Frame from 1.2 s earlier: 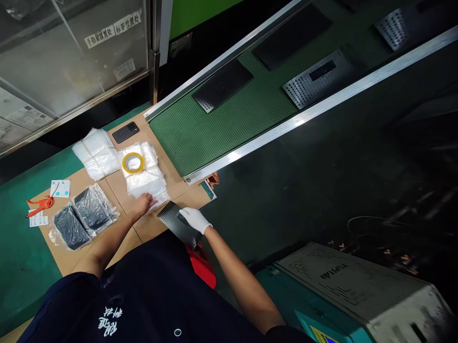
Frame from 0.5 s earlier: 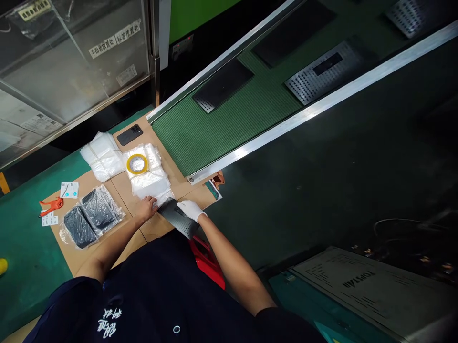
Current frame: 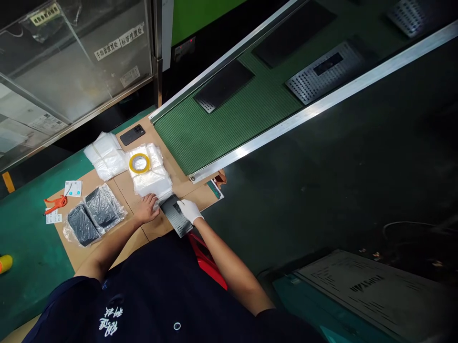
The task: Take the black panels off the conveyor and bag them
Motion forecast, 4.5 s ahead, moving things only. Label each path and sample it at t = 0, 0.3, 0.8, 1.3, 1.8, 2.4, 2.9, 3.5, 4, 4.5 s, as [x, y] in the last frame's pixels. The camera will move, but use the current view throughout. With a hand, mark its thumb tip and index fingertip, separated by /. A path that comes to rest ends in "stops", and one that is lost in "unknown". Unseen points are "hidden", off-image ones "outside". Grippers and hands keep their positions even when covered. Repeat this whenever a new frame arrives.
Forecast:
black perforated panel: [177, 215] [174, 215] [169, 207] [164, 192] [122, 167] [99, 211] [92, 234] [135, 225] [146, 225] [145, 225]
clear plastic bag: [160, 197] [161, 198] [160, 195] [157, 194] [132, 180] [108, 208] [104, 225] [137, 222] [149, 224] [148, 225]
left hand: [158, 208]/[158, 200] [155, 218]/[163, 200] [154, 209]/[166, 201] [144, 189]/[154, 180] [110, 195]/[119, 177] [60, 217]/[90, 203] [37, 228]/[71, 197] [105, 215]/[121, 209] [125, 240]/[125, 243] [135, 237]/[133, 240]
right hand: [179, 201]/[178, 207] [174, 201]/[174, 206] [171, 196]/[169, 201] [180, 190]/[175, 194] [150, 197]/[156, 166] [95, 223]/[110, 204] [74, 250]/[94, 234] [128, 220]/[129, 204] [140, 217]/[139, 210] [160, 188]/[159, 180]

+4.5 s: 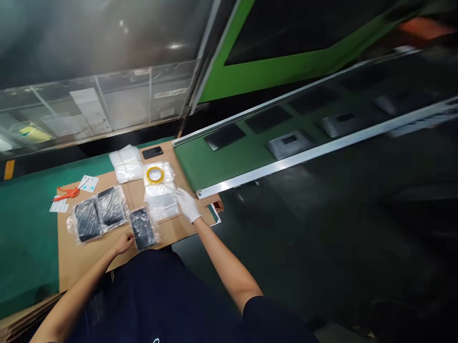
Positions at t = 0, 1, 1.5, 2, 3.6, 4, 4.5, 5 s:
black perforated panel: [225, 136] [224, 140] [213, 171] [170, 215] [155, 260] [156, 246] [156, 249] [162, 248]
right hand: [174, 195]/[175, 188] [230, 140]/[230, 140] [238, 185]/[235, 184] [188, 239]/[192, 237] [195, 249]/[191, 229] [171, 268]/[183, 237] unknown

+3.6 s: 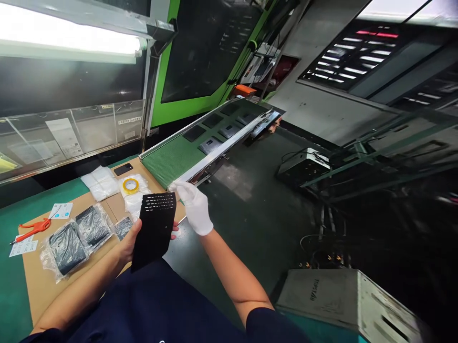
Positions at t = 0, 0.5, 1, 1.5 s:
black perforated panel: [154, 230] [154, 223] [159, 225] [170, 228]
left hand: [142, 219]/[172, 218] [128, 205]/[173, 216] [129, 202]/[175, 215] [137, 205]/[173, 209]
right hand: [177, 187]/[172, 183] [168, 199]/[170, 186] unknown

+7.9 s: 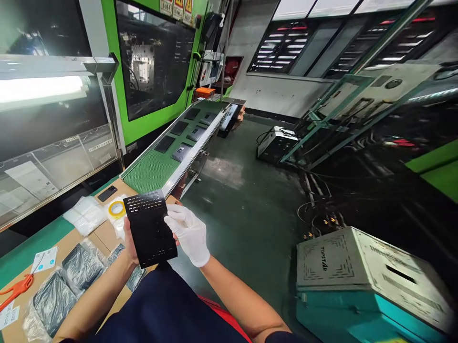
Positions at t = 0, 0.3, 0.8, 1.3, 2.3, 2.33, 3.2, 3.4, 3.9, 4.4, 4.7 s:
black perforated panel: [150, 228] [148, 225] [141, 217] [144, 227] [144, 235] [144, 235] [161, 201] [168, 230] [168, 240] stops
left hand: [128, 217]/[163, 217] [125, 212]/[164, 217] [120, 208]/[154, 206] [120, 213]/[162, 223] [127, 221]/[162, 235] [127, 221]/[162, 234] [139, 225]/[137, 223] [141, 239]/[140, 235] [139, 239]/[140, 237] [135, 234]/[137, 233] [138, 233]/[139, 236]
right hand: [167, 219]/[166, 216] [172, 217]/[172, 217] [162, 221]/[163, 227] [162, 211]/[161, 194] [156, 213]/[152, 203] [156, 214]/[152, 203] [165, 200]/[168, 207] [172, 222]/[178, 229] [169, 232]/[174, 240] stops

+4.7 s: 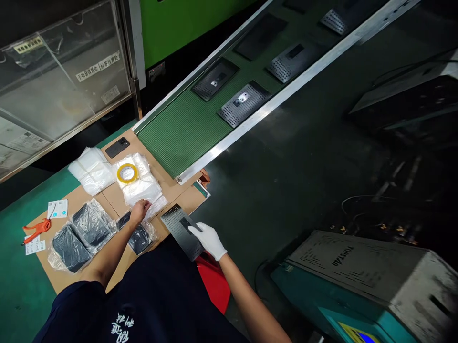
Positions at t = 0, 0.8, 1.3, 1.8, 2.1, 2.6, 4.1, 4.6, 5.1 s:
black perforated panel: [184, 232] [171, 229] [168, 219] [169, 212] [162, 217] [164, 215] hidden [136, 198] [151, 232]
clear plastic bag: [149, 199] [151, 203] [150, 201] [149, 203] [149, 200] [149, 200] hidden [147, 214] [158, 259]
left hand: [150, 204]/[150, 207] [153, 203]/[155, 205] [148, 200]/[151, 198] [143, 208]/[146, 205] [145, 209]/[147, 201] [144, 219]/[147, 203] unknown
right hand: [188, 226]/[191, 233] [172, 221]/[176, 225] [169, 212]/[173, 217] [172, 205]/[175, 212] [165, 210]/[167, 216] [167, 208]/[168, 213] [176, 204]/[173, 197] unknown

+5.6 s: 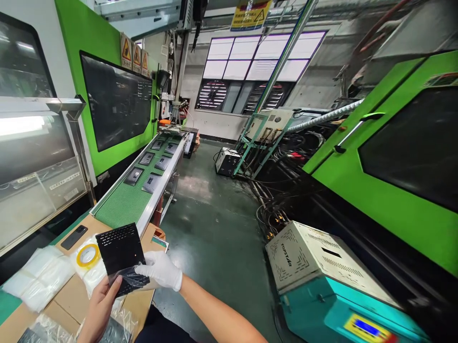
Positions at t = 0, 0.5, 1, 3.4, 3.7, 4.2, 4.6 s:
black perforated panel: [123, 258] [122, 258] [114, 246] [100, 240] [104, 255] [112, 276] [112, 282]
clear plastic bag: [131, 280] [130, 279] [123, 264] [104, 240] [110, 253] [119, 268] [118, 277]
left hand: [120, 276]/[126, 274] [119, 275]/[124, 272] [101, 261]/[110, 263] [80, 237]/[88, 237] [81, 245]/[89, 242] [87, 259]/[95, 256] [86, 264]/[92, 261]
right hand: [134, 272]/[146, 273] [134, 270]/[143, 272] [129, 251]/[132, 249] [113, 219]/[114, 221] [119, 230]/[120, 232] [134, 231]/[132, 227] [122, 251]/[122, 248]

